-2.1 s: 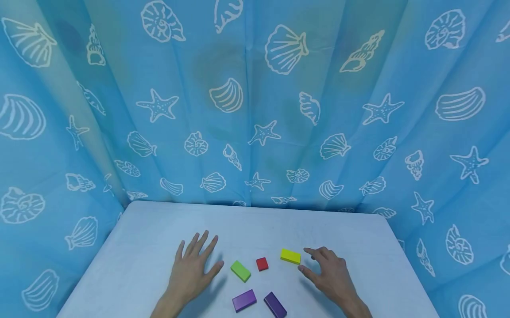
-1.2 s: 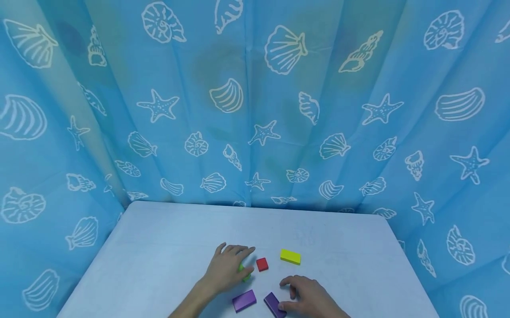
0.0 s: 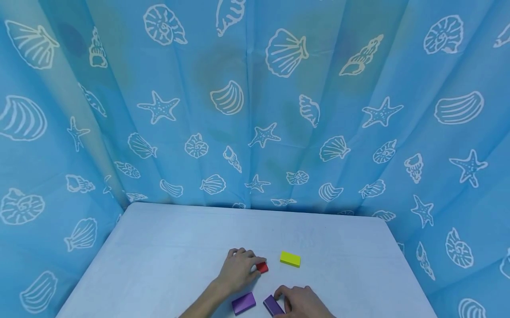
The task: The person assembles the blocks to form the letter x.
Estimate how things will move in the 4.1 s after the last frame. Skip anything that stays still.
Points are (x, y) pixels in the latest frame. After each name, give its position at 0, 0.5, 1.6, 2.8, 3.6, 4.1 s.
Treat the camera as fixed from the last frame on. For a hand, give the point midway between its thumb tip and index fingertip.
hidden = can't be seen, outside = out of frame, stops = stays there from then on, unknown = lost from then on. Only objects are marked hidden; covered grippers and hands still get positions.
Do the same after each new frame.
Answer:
dark purple rectangular block: (273, 307) (273, 306) (275, 306) (275, 283) (271, 279) (271, 279)
right hand: (278, 302) (278, 303) (277, 302) (278, 281) (275, 277) (275, 277)

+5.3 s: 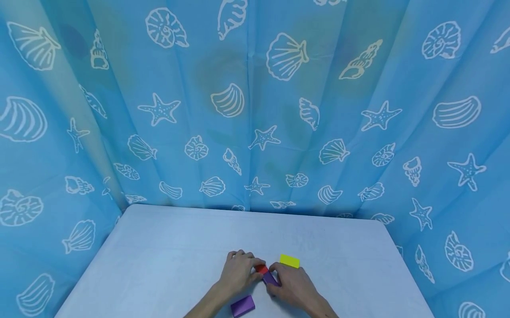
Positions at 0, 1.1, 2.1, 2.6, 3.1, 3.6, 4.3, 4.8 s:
left hand: (268, 265) (268, 265) (254, 275) (254, 296) (250, 302) stops

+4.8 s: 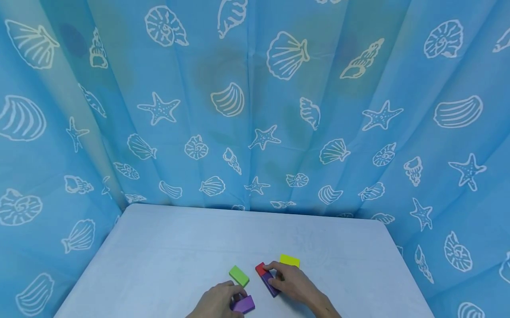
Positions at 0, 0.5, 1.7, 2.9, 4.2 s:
bright purple rectangular block: (244, 306) (244, 305) (249, 298) (251, 282) (250, 276)
left hand: (250, 302) (250, 302) (255, 295) (257, 279) (256, 273)

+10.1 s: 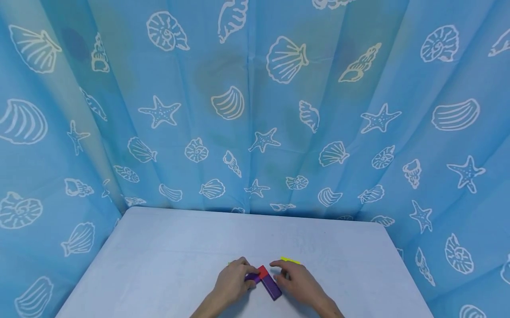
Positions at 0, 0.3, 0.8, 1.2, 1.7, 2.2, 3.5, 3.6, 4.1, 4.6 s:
yellow rectangular block: (291, 261) (289, 265) (290, 264) (289, 264) (290, 264) (290, 265) (290, 264) (290, 265) (283, 261) (276, 264)
right hand: (275, 266) (285, 261) (290, 260) (291, 260) (291, 260) (291, 260) (291, 260) (291, 260) (285, 257) (279, 260)

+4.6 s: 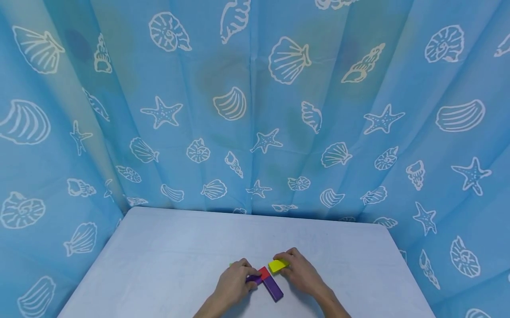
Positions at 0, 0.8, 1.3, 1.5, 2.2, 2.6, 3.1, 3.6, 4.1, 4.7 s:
right hand: (280, 261) (277, 260) (277, 261) (277, 261) (277, 261) (277, 261) (277, 261) (274, 262) (272, 271) (273, 271)

